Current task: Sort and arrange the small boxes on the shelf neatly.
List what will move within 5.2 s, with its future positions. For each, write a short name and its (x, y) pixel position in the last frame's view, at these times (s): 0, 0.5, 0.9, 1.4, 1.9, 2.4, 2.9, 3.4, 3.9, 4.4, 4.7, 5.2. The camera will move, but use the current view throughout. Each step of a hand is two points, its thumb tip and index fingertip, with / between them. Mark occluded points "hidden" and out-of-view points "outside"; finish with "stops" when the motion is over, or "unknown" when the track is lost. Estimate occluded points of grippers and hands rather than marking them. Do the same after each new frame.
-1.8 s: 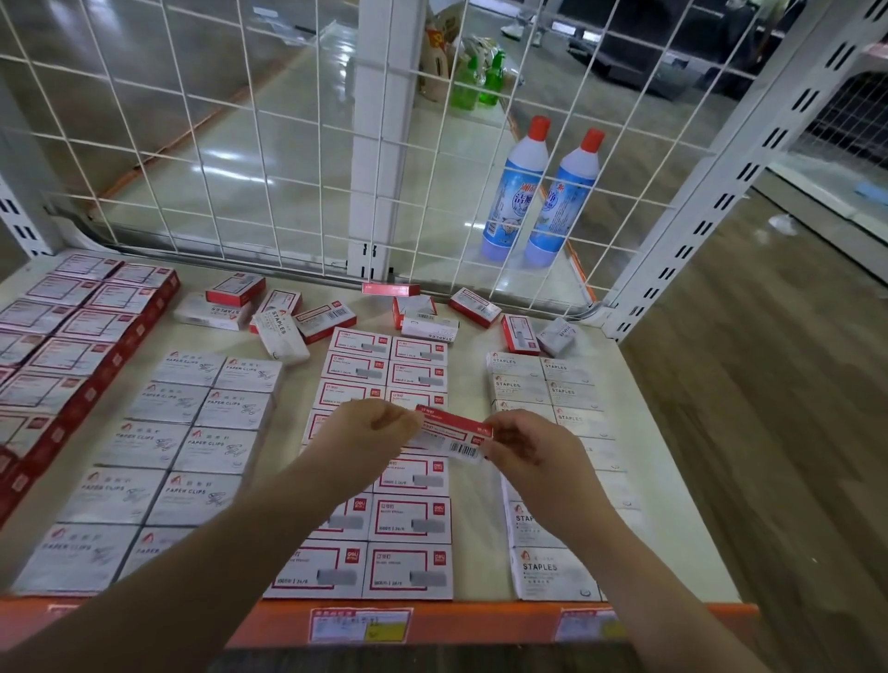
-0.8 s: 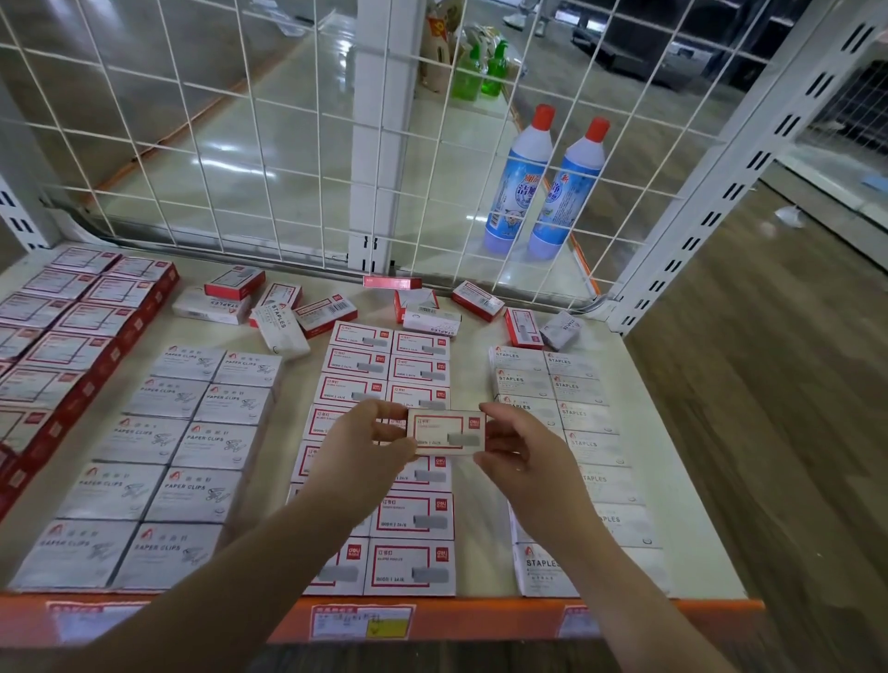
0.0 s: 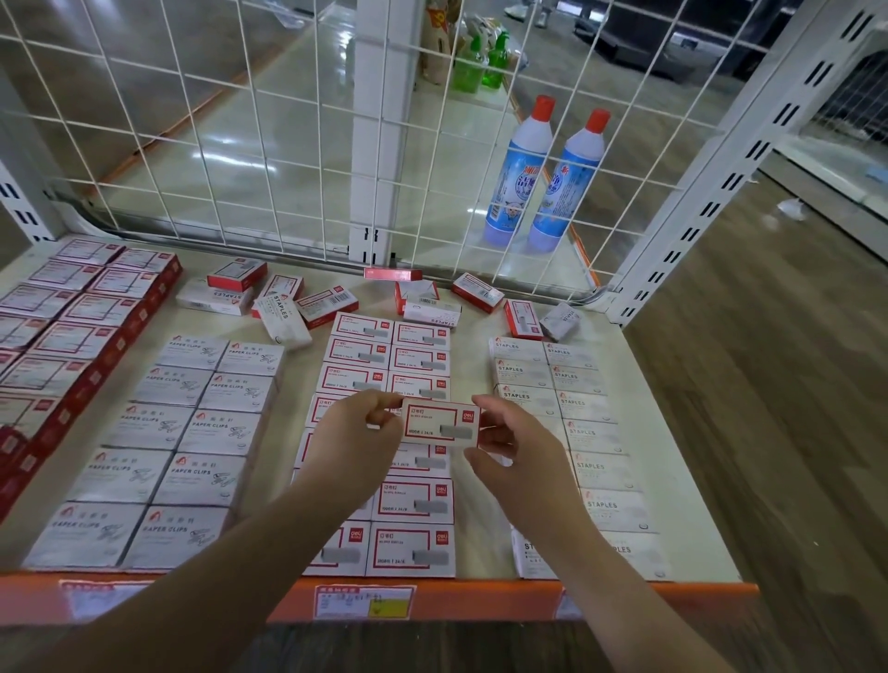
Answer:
red and white staple box: (440, 422) (379, 446) (326, 520) (324, 540) (322, 544) (324, 545) (332, 542) (332, 542) (330, 542) (320, 543) stops
left hand: (396, 404)/(407, 391) (327, 396)/(342, 380) (301, 473)/(318, 441) (283, 501)/(301, 472) (284, 502)/(307, 481) (328, 534)/(340, 474) (346, 554)/(372, 482) (349, 555)/(372, 483) (346, 554)/(373, 481) (358, 448)/(361, 405) (381, 391)/(389, 361) (401, 359)/(396, 345)
right hand: (454, 439)/(457, 398) (401, 466)/(401, 422) (347, 531)/(350, 482) (345, 551)/(342, 491) (333, 559)/(336, 499) (386, 527)/(378, 477) (396, 536)/(386, 479) (396, 538)/(386, 481) (395, 536)/(386, 479) (443, 439)/(431, 416) (450, 372)/(442, 364) (458, 306)/(462, 295)

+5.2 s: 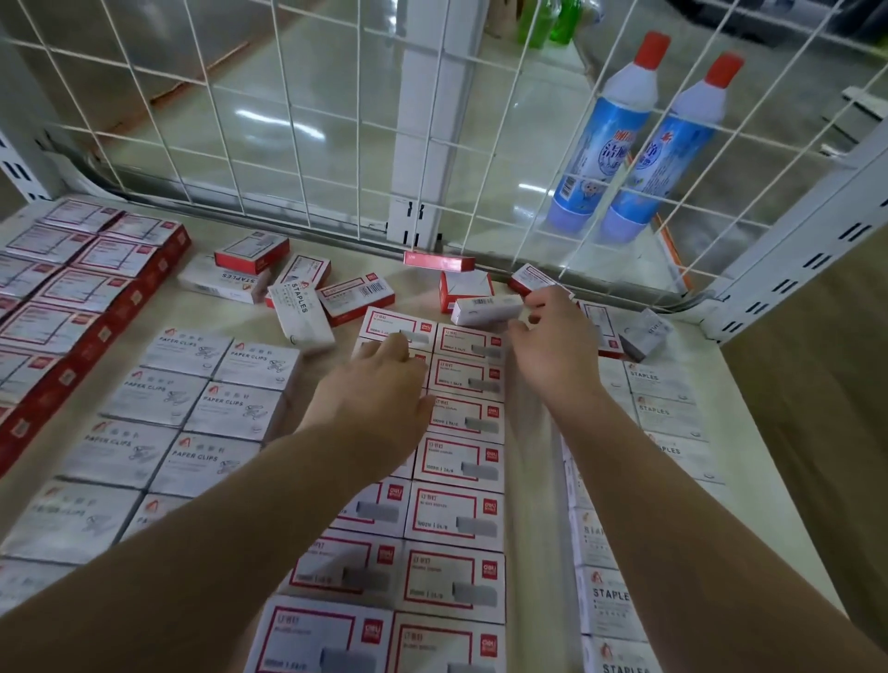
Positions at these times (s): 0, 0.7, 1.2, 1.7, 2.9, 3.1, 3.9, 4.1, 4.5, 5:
white staples box: (487, 309) (499, 306) (472, 427) (451, 455) (470, 440) (467, 444) (440, 468) (416, 487) (446, 484) (635, 414)
left hand: (444, 377)/(438, 354) (439, 383)/(440, 352) (425, 396)/(426, 425) (405, 423)/(411, 406) (410, 449)/(432, 448) (413, 439)/(427, 422) (388, 446)/(406, 423) (344, 436)/(363, 407) (320, 476)/(343, 433) (536, 448)/(549, 409)
right hand: (520, 307)/(524, 293) (533, 317)/(527, 298) (506, 440)/(507, 438) (519, 455)/(506, 408) (484, 446)/(515, 420) (472, 474)/(502, 413) (469, 502)/(478, 447) (455, 517)/(452, 452) (474, 514)/(472, 461) (659, 443)/(658, 407)

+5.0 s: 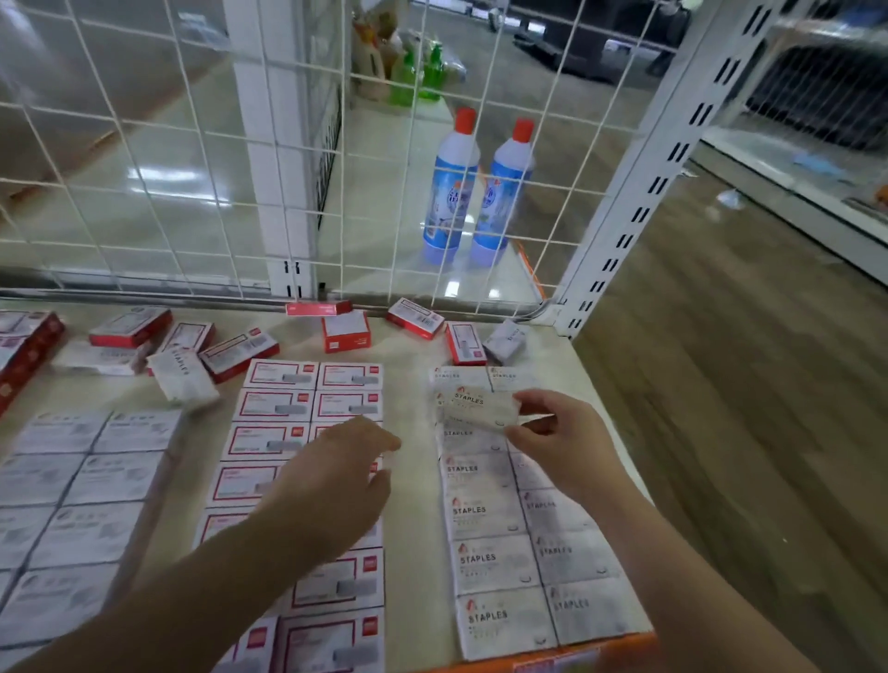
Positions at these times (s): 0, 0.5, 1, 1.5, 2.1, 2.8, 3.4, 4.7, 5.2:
white staples box: (480, 408) (510, 381) (549, 338) (529, 335) (492, 336) (498, 319) (473, 343) (462, 348) (461, 350)
left hand: (398, 451)/(410, 418) (422, 443)/(437, 408) (471, 426)/(475, 402) (457, 406)/(447, 389) (464, 391)/(447, 365) (459, 384)/(445, 359) (449, 395)/(448, 376) (458, 399)/(454, 381) (454, 386)/(447, 369)
right hand: (506, 428)/(501, 399) (537, 401)/(535, 379) (564, 353)/(559, 353) (543, 344)/(528, 339) (510, 342)/(500, 338) (508, 325)/(505, 318) (486, 349)/(472, 333) (481, 354)/(477, 363) (506, 347)/(496, 351)

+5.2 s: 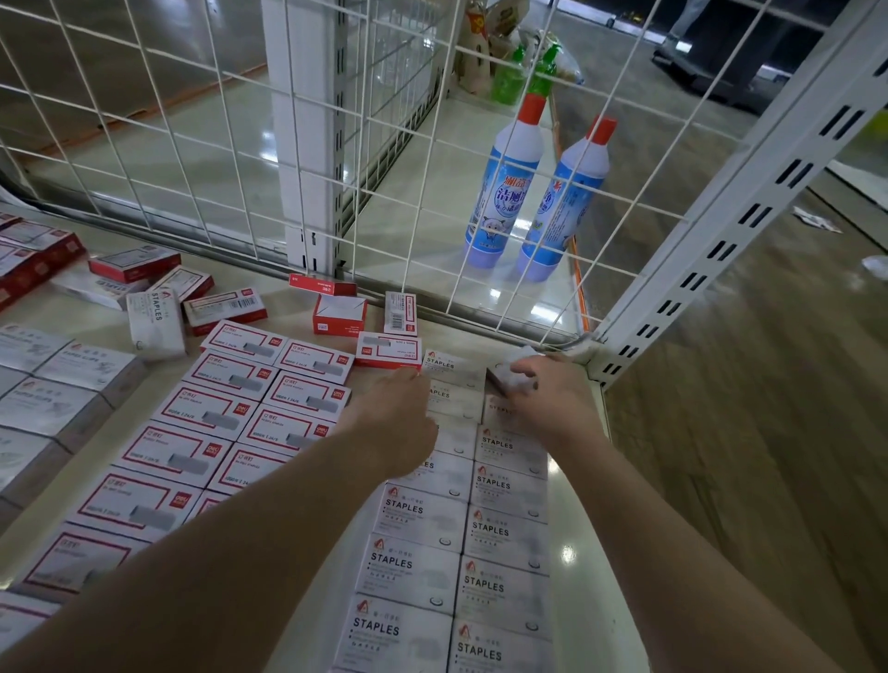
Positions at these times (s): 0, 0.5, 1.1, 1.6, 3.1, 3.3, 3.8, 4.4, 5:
red and white staple box: (388, 350) (388, 350) (388, 350) (388, 350) (401, 312) stops
left hand: (434, 406)/(435, 386) (420, 404)/(422, 402) (429, 406)/(425, 394) (355, 363)/(362, 348) (263, 363)/(257, 336) (259, 363)/(258, 337) (264, 366)/(256, 349) (266, 368)/(251, 357) (313, 362)/(321, 326)
right hand: (512, 378)/(500, 379) (503, 421)/(526, 390) (503, 423)/(524, 390) (461, 384)/(459, 357) (368, 340)/(360, 323) (342, 357)/(335, 350) (356, 375)/(345, 357) (353, 374)/(341, 364) (442, 374)/(435, 365)

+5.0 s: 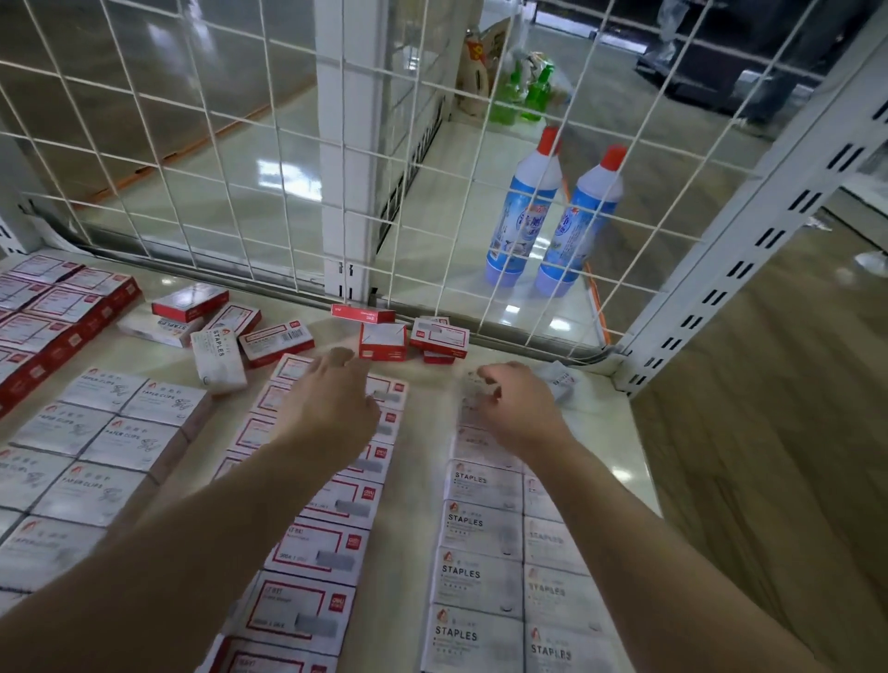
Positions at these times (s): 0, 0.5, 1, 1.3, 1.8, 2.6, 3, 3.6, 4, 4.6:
white staples box: (555, 380) (554, 388) (548, 388) (559, 383) (568, 425) (547, 485) (575, 455) (537, 454) stops
left hand: (369, 388)/(370, 353) (481, 416)/(490, 391) (496, 425)/(496, 413) (507, 437)/(496, 416) (505, 422)/(491, 398) (511, 460)/(521, 454) (514, 482)/(514, 468) (491, 462)/(500, 446) (492, 462)/(494, 431) (487, 458)/(498, 429)
right hand: (486, 392)/(476, 384) (575, 391)/(561, 365) (567, 388)/(552, 371) (581, 386)/(575, 380) (571, 436)/(586, 416) (555, 468)/(542, 452) (580, 446)/(582, 406) (552, 470)/(573, 435) (547, 484)/(554, 441) (555, 475)/(550, 420)

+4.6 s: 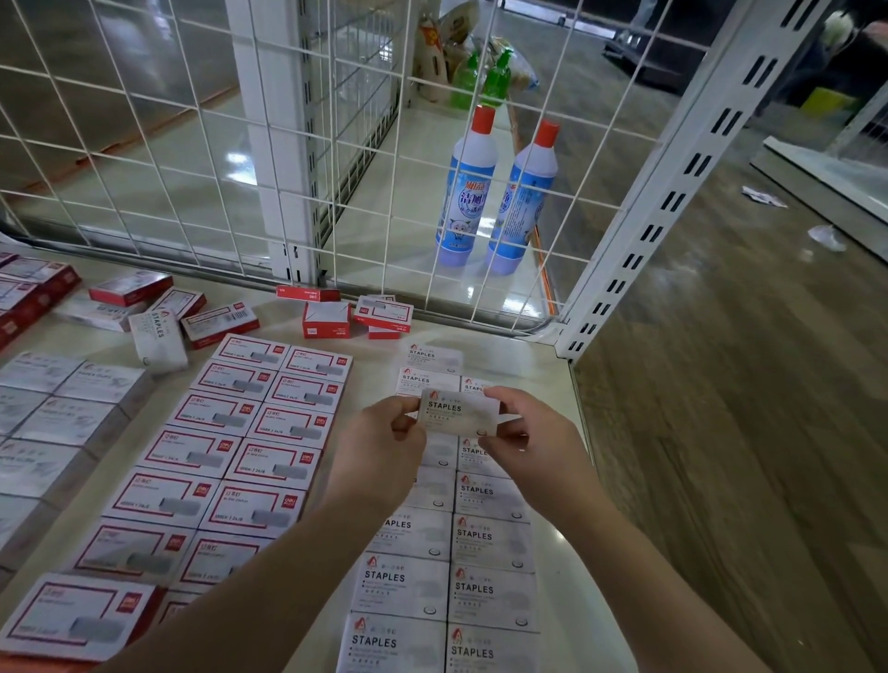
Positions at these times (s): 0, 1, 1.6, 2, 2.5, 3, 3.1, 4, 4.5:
white staples box: (459, 412) (503, 368) (488, 367) (489, 368) (487, 357) stops
red and white staple box: (383, 314) (383, 314) (383, 314) (383, 314) (383, 314) (383, 314) (384, 314) (361, 358) (353, 402)
left hand: (418, 419)/(430, 392) (426, 382)/(424, 367) (421, 381)/(421, 372) (419, 384)/(420, 374) (372, 368)/(379, 346) (315, 373)/(316, 356) (311, 371)/(317, 355) (279, 360)/(288, 388) (312, 384)/(328, 375)
right hand: (482, 432)/(478, 382) (523, 376)/(518, 369) (498, 369)/(499, 364) (498, 370)/(496, 358) (481, 362)/(478, 328) (402, 331)/(405, 304) (403, 330)/(407, 299) (375, 378)/(384, 348) (380, 419)/(375, 366)

